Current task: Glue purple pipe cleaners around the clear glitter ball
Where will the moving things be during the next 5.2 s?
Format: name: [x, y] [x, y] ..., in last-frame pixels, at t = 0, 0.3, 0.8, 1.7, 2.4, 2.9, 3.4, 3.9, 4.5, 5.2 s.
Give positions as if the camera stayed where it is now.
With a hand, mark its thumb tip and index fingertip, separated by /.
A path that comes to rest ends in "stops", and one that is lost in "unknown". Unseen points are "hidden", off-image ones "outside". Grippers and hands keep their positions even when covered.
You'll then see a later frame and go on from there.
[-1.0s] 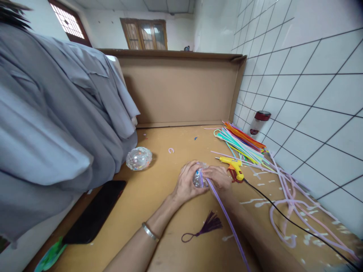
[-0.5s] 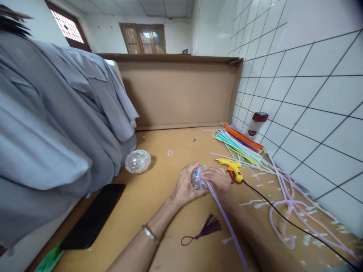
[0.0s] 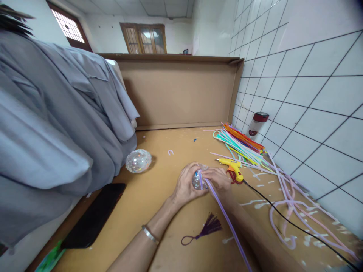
clear glitter ball: [198, 180] [197, 179] [193, 170] [193, 169] [192, 169] [191, 168] [191, 168] [194, 170] stops
purple pipe cleaner: [227, 217] [225, 214] [223, 214] [221, 214] [216, 214] [222, 211] [230, 205] [234, 203] [236, 208] [232, 208]
yellow hot glue gun: [233, 166] [233, 166] [233, 166] [233, 166] [228, 164] [232, 160] [227, 157] [219, 162] stops
left hand: [208, 189]/[201, 169] [207, 187]/[200, 168] [200, 178]/[191, 162] [199, 176]/[191, 161] [198, 176]/[189, 161] [198, 176]/[189, 160] [198, 177]/[188, 160] [201, 179]/[192, 161] stops
right hand: [205, 177]/[201, 178] [204, 178]/[199, 174] [208, 177]/[206, 169] [230, 201]/[222, 200] [223, 164]/[227, 163] [232, 165]/[239, 168] [224, 164]/[231, 160] [218, 167]/[223, 169] [217, 166]/[221, 168] [217, 167]/[221, 167]

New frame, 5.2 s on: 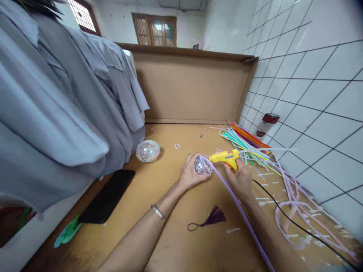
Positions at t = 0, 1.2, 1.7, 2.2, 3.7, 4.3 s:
yellow hot glue gun: [227, 158] [227, 157] [227, 157] [228, 158] [239, 163] [239, 163]
right hand: [226, 163]/[228, 163] [226, 163]/[227, 162] [226, 163]/[227, 161] [226, 164]/[229, 166] [238, 184]/[232, 180] [209, 164]/[204, 163]

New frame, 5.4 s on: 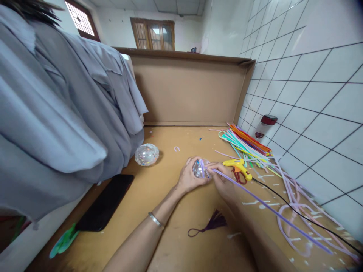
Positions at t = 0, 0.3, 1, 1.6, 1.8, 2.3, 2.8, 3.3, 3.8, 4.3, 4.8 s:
clear glitter ball: [200, 168] [200, 169] [200, 169] [199, 169] [199, 169] [200, 168] [201, 173] [202, 174] [201, 174] [202, 176] [201, 173]
purple pipe cleaner: [258, 199] [258, 200] [250, 205] [240, 206] [241, 207] [243, 208] [243, 209] [244, 208] [245, 207] [246, 207] [248, 206]
left hand: [208, 179]/[202, 161] [208, 179]/[203, 161] [207, 181]/[202, 161] [206, 180]/[202, 160] [205, 180]/[202, 161] [205, 179]/[198, 153] [207, 179]/[205, 158] [209, 180]/[207, 161] [209, 181]/[205, 160] [209, 186]/[208, 164] [208, 184]/[204, 157]

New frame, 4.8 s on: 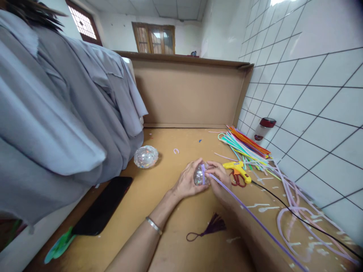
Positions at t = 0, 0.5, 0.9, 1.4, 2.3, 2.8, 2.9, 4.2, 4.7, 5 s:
purple pipe cleaner: [247, 209] [245, 209] [243, 208] [249, 207] [249, 207] [232, 159] [225, 144] [243, 168] [245, 172] [244, 179]
yellow hot glue gun: [238, 168] [238, 168] [238, 168] [238, 168] [238, 168] [234, 166] [233, 166] [224, 160] stops
left hand: [207, 186]/[203, 159] [207, 187]/[203, 163] [206, 187]/[203, 162] [207, 187]/[205, 163] [208, 190]/[204, 164] [205, 178]/[196, 159] [205, 177]/[195, 158] [207, 180]/[199, 159] stops
right hand: [207, 172]/[204, 175] [207, 173]/[203, 174] [206, 173]/[203, 175] [208, 173]/[204, 174] [207, 173]/[203, 174] [232, 164]/[234, 160] [232, 167]/[239, 166] [224, 166]/[228, 162] stops

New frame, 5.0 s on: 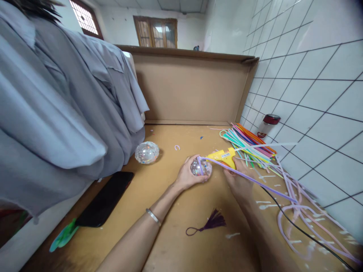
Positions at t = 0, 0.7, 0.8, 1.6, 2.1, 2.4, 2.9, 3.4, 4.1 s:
yellow hot glue gun: [225, 156] [225, 156] [225, 156] [225, 156] [225, 156] [225, 156] [225, 156] [225, 156] [233, 165]
right hand: [225, 166]/[228, 158] [226, 165]/[228, 157] [226, 164]/[228, 158] [226, 165]/[228, 158] [225, 164]/[229, 158] [225, 164]/[229, 158] [226, 165]/[228, 157] [225, 164]/[228, 158] [232, 164]/[238, 167]

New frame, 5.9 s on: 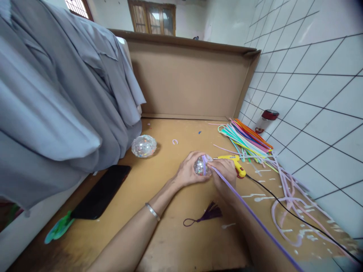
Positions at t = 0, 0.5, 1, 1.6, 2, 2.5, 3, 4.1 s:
purple pipe cleaner: [244, 202] [234, 203] [233, 203] [242, 201] [239, 203] stops

